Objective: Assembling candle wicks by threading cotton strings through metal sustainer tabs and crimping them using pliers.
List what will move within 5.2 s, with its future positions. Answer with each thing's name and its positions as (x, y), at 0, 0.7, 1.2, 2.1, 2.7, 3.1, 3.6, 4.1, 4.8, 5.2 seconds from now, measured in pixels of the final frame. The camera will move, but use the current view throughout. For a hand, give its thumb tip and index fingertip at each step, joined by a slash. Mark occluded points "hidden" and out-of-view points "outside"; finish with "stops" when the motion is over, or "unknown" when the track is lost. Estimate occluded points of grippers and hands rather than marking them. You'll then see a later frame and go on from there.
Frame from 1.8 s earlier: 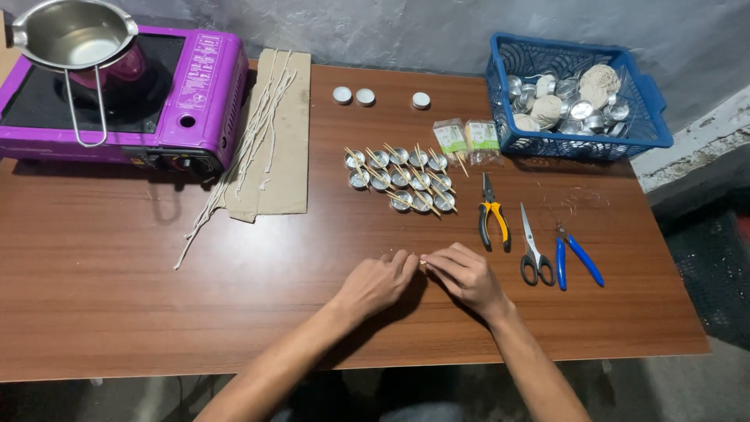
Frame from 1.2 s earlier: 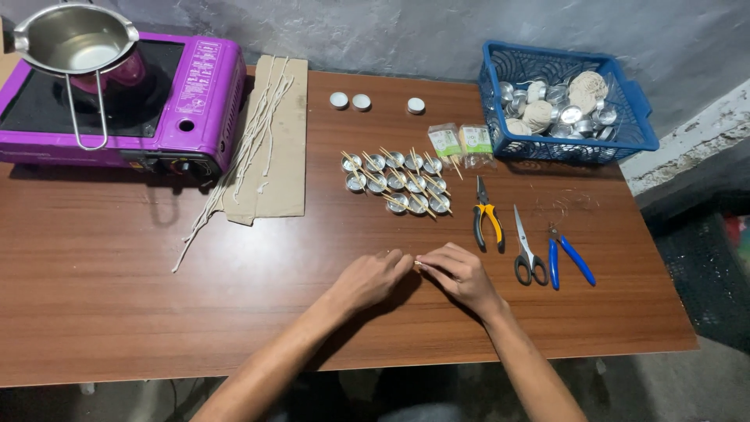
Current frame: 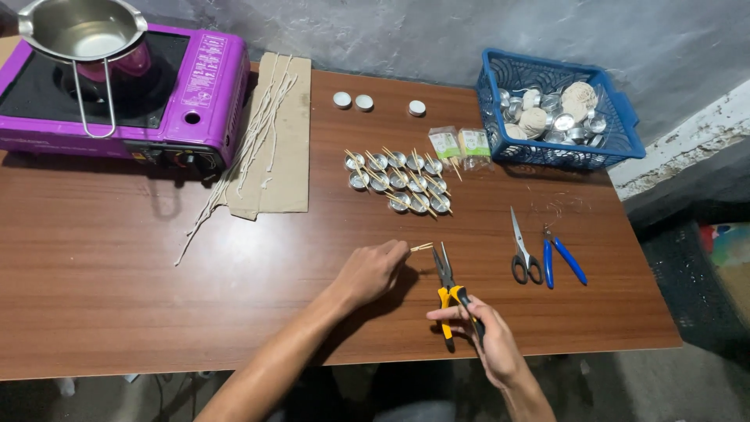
yellow and black needle-nose pliers: (452, 295) (435, 295) (432, 295) (438, 294) (471, 256) (448, 253) (450, 252) (479, 240) stops
toothpick pair with cotton wick: (414, 250) (415, 252) (416, 257) (416, 257) (423, 265) (424, 267) (425, 268) (424, 262) (417, 259) (415, 259)
left hand: (403, 258)/(399, 263) (405, 265)/(403, 262) (405, 269)/(405, 265) (410, 266)/(405, 268) (413, 270)/(408, 273) (412, 274)/(411, 275) (407, 275)/(410, 274) (404, 267)/(409, 266) stops
right hand: (475, 302)/(435, 313) (448, 304)/(425, 319) (446, 306)/(425, 310) (450, 301)/(421, 300) (438, 279)/(454, 259) (425, 273)/(431, 258) (428, 273)/(434, 260) (471, 247)/(483, 254) (419, 264)/(418, 256) (420, 264)/(420, 258)

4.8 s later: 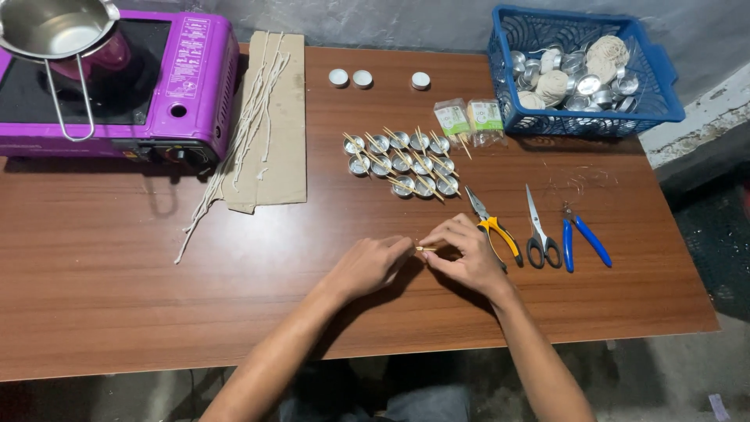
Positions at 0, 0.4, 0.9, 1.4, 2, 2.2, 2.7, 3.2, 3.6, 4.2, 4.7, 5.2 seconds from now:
toothpick pair with cotton wick: (420, 249) (418, 248) (420, 249) (422, 248) (421, 247) (421, 247) (420, 244) (420, 244) (420, 243) (420, 242) (416, 241) (408, 227)
left hand: (403, 257)/(414, 252) (406, 252)/(412, 251) (405, 255)/(411, 257) (405, 256)/(408, 257) (401, 255)/(408, 254) (401, 254)/(409, 255) (404, 251)/(411, 252) (405, 250)/(409, 253) (411, 247)/(405, 256) (412, 244)/(405, 254) (406, 238)/(402, 255) (397, 226)/(391, 247)
right hand: (422, 254)/(420, 245) (423, 253)/(423, 247) (429, 250)/(424, 247) (426, 250)/(424, 249) (428, 246)/(425, 249) (428, 247)/(425, 250) (424, 241)/(419, 242) (426, 243)/(421, 246) (425, 237)/(421, 244) (425, 239)/(421, 243) (424, 240)/(420, 243) (506, 209)/(455, 214)

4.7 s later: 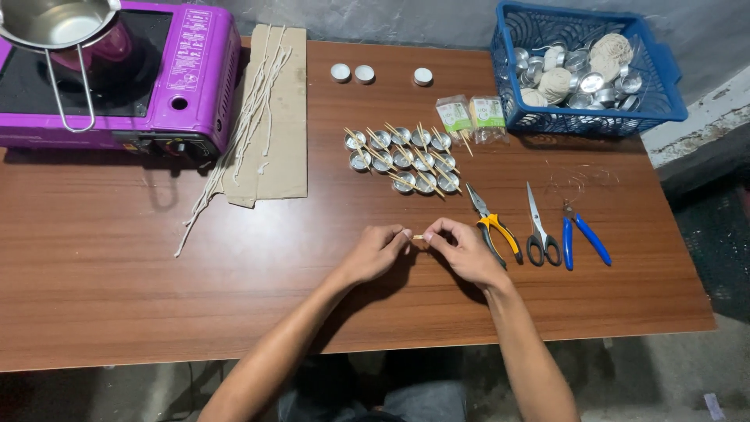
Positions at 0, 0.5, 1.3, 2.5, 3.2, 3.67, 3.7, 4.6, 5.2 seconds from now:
yellow and black needle-nose pliers: (490, 222) (490, 222) (487, 226) (429, 274) stops
toothpick pair with cotton wick: (417, 237) (410, 223) (399, 215) (403, 221) (405, 222) (406, 223) (406, 223) (412, 229) (411, 227)
left hand: (407, 234)/(403, 251) (399, 222)/(392, 242) (389, 216)/(386, 235) (394, 222)/(385, 242) (396, 223)/(395, 243) (399, 225)/(392, 242) stops
right hand: (425, 236)/(421, 239) (507, 206)/(457, 211) (477, 243)/(499, 241) (441, 276)/(442, 294) (442, 274)/(442, 292) (440, 272)/(441, 293) (440, 273)/(441, 293) (412, 293)/(413, 288) (418, 293)/(422, 284)

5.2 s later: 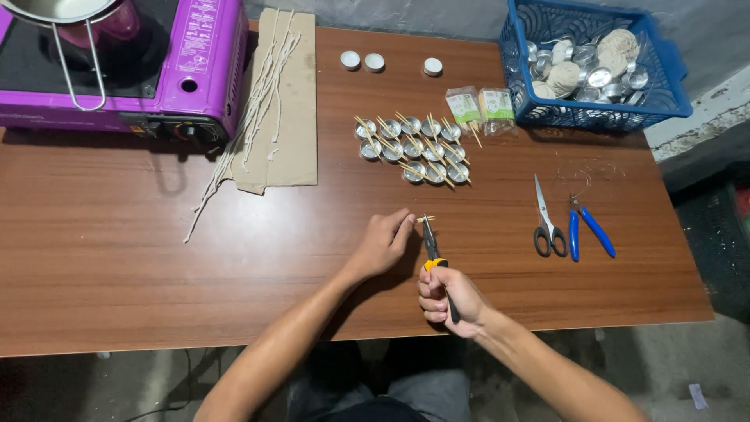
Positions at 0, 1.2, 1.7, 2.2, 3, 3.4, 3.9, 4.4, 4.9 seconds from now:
right hand: (427, 286)/(430, 277) (432, 283)/(415, 279) (427, 279)/(417, 275) (439, 283)/(414, 279) (427, 267)/(419, 269) (423, 280)/(429, 270) (419, 273)/(419, 266) (419, 274)/(424, 268) (417, 275)/(409, 269)

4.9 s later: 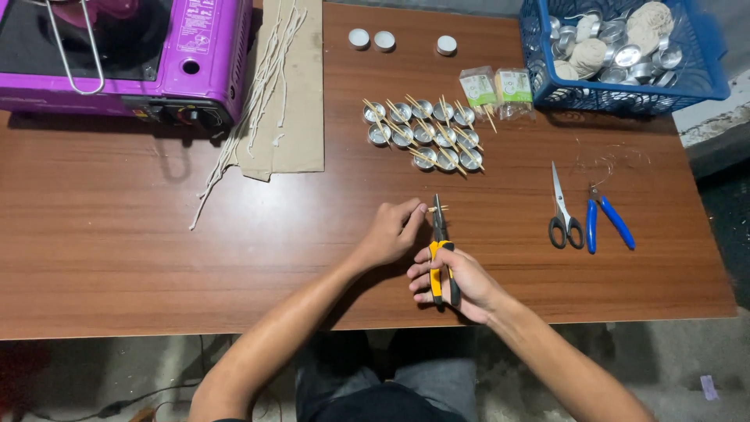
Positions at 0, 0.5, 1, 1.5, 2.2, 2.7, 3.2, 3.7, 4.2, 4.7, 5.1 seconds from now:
yellow and black needle-nose pliers: (442, 249) (455, 260) (524, 241) (518, 205) (533, 182) stops
toothpick pair with cotton wick: (431, 210) (430, 206) (434, 212) (417, 191) (407, 185) (414, 188) (412, 191) (412, 191) (412, 192) (411, 189) (383, 169)
aluminium tealight cup: hidden hidden hidden hidden hidden hidden hidden hidden hidden (632, 54) (541, 130)
left hand: (428, 208)/(419, 226) (418, 203)/(406, 224) (424, 209)/(416, 231) (403, 191)/(400, 215) (392, 190)/(395, 212) (401, 192)/(405, 213) (401, 195)/(401, 212) (402, 196)/(402, 214) (400, 195)/(400, 215) (400, 192)/(400, 211) (372, 179)/(378, 198)
right hand: (426, 266)/(418, 259) (451, 285)/(426, 266) (513, 267)/(491, 242) (504, 212)/(532, 195) (516, 189)/(537, 180) (616, 63)/(612, 75) (576, 46)/(593, 89) (573, 55)/(597, 89) (566, 57)/(590, 106) (612, 48)/(631, 62) (518, 133)/(551, 118)

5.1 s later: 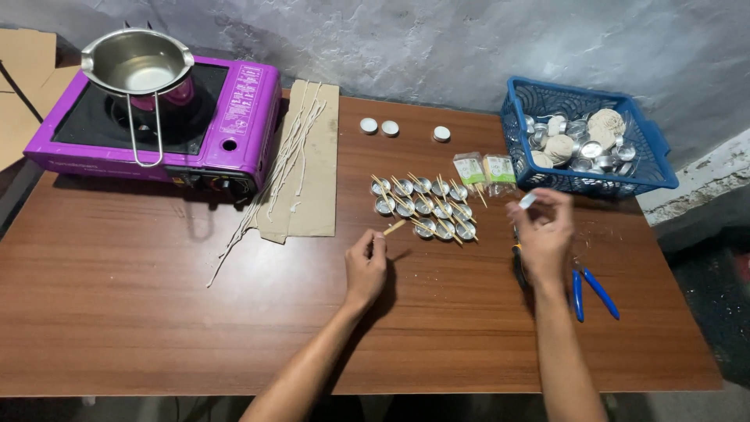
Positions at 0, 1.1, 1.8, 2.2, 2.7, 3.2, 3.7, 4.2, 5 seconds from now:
toothpick pair with cotton wick: (391, 229) (423, 255) (430, 248) (433, 248) (414, 239) (404, 227) (404, 225) (404, 221) (408, 219)
aluminium tealight cup: (527, 202) (432, 249) (433, 253) (434, 251) (414, 242) (405, 229) (408, 228) stops
left hand: (382, 237)/(387, 254) (409, 254)/(406, 272) (399, 243)/(403, 258) (383, 232)/(391, 245) (328, 213)/(338, 223) (334, 213)/(344, 223) stops
right hand: (508, 203)/(535, 192) (434, 259)/(428, 255) (445, 255)/(442, 250) (438, 261)/(447, 249) (410, 251)/(425, 240) (395, 237)/(421, 232) (403, 238)/(423, 234) (402, 235)/(423, 234) (423, 233)/(427, 234)

